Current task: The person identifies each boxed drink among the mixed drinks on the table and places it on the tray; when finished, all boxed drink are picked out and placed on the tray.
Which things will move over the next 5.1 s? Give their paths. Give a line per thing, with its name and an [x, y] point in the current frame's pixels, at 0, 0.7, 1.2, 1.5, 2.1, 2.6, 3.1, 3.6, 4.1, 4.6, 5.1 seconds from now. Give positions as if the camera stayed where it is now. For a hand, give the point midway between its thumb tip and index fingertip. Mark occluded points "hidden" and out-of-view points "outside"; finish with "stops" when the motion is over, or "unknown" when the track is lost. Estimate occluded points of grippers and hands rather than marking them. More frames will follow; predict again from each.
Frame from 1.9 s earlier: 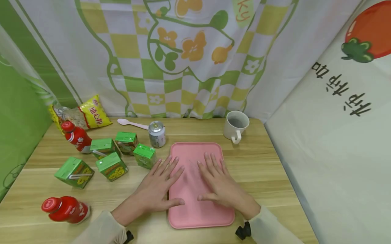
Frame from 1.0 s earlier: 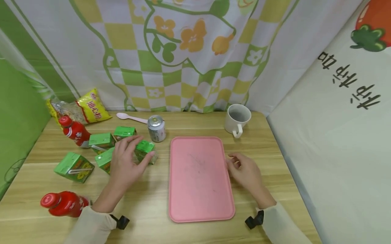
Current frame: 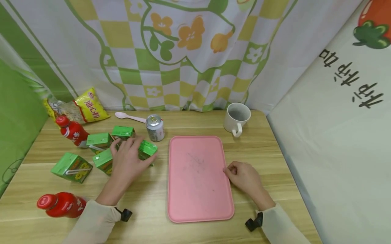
small bright green drink carton: [147, 150] [152, 153] [152, 153] [156, 152] [177, 142] [185, 137] [186, 137] [186, 137] [182, 139] stops
left hand: [155, 146] [160, 148] [161, 148] [164, 146] [185, 138] [188, 131] [188, 130] [188, 132] [187, 129] [140, 145] [115, 149]
right hand: [228, 170] [229, 170] [227, 165] [226, 164] [227, 164] [226, 164] stops

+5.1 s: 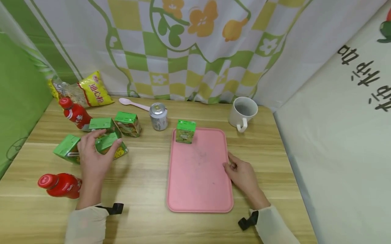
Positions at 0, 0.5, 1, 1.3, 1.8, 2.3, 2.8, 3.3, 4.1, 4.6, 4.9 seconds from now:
green chrysanthemum tea carton: [112, 146] [112, 146] [116, 147] [126, 146] [167, 148] [199, 146] [210, 133] [212, 133] [213, 133] [210, 134] [210, 134]
left hand: [118, 136] [119, 137] [123, 138] [134, 138] [177, 145] [208, 143] [219, 130] [221, 129] [221, 130] [216, 126] [187, 125]

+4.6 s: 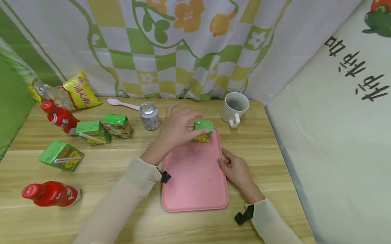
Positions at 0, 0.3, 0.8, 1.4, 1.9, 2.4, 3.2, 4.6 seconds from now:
green and brown drink carton: [118, 126] [118, 126] [118, 126] [118, 126] [119, 126] [126, 132] [128, 135] [176, 143]
left hand: [208, 124] [179, 125] [132, 115] [123, 114] [126, 120] [135, 127] [138, 128] [187, 141]

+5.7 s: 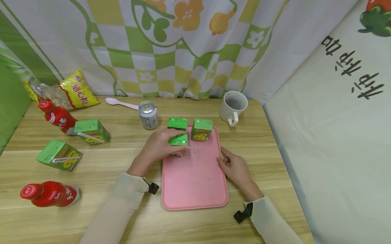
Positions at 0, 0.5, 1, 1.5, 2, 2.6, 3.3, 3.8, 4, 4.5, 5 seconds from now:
green chrysanthemum tea carton with straw: [92, 132] [92, 132] [92, 132] [92, 132] [92, 132] [100, 131] [114, 133] [118, 136] [123, 134] [161, 134] [200, 135]
left hand: [189, 140] [187, 138] [152, 126] [103, 114] [99, 118] [105, 126] [123, 124] [127, 126] [133, 124] [175, 130] [214, 134]

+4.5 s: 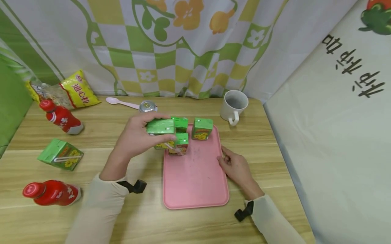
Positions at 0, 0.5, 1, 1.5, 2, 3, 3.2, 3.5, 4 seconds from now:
green chrysanthemum tea carton with straw: [162, 133] [201, 134] [207, 137] [207, 141] [207, 142] [201, 143] stops
left hand: [176, 129] [214, 133] [217, 136] [215, 139] [214, 140] [132, 109] [106, 109] [85, 115] [76, 125]

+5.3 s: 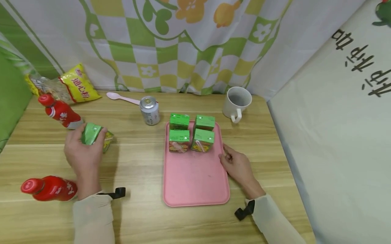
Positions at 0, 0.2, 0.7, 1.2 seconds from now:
green chrysanthemum tea carton with straw: [97, 137] [116, 137] [156, 158] [178, 160]
left hand: [102, 126] [122, 128] [170, 157] [191, 159]

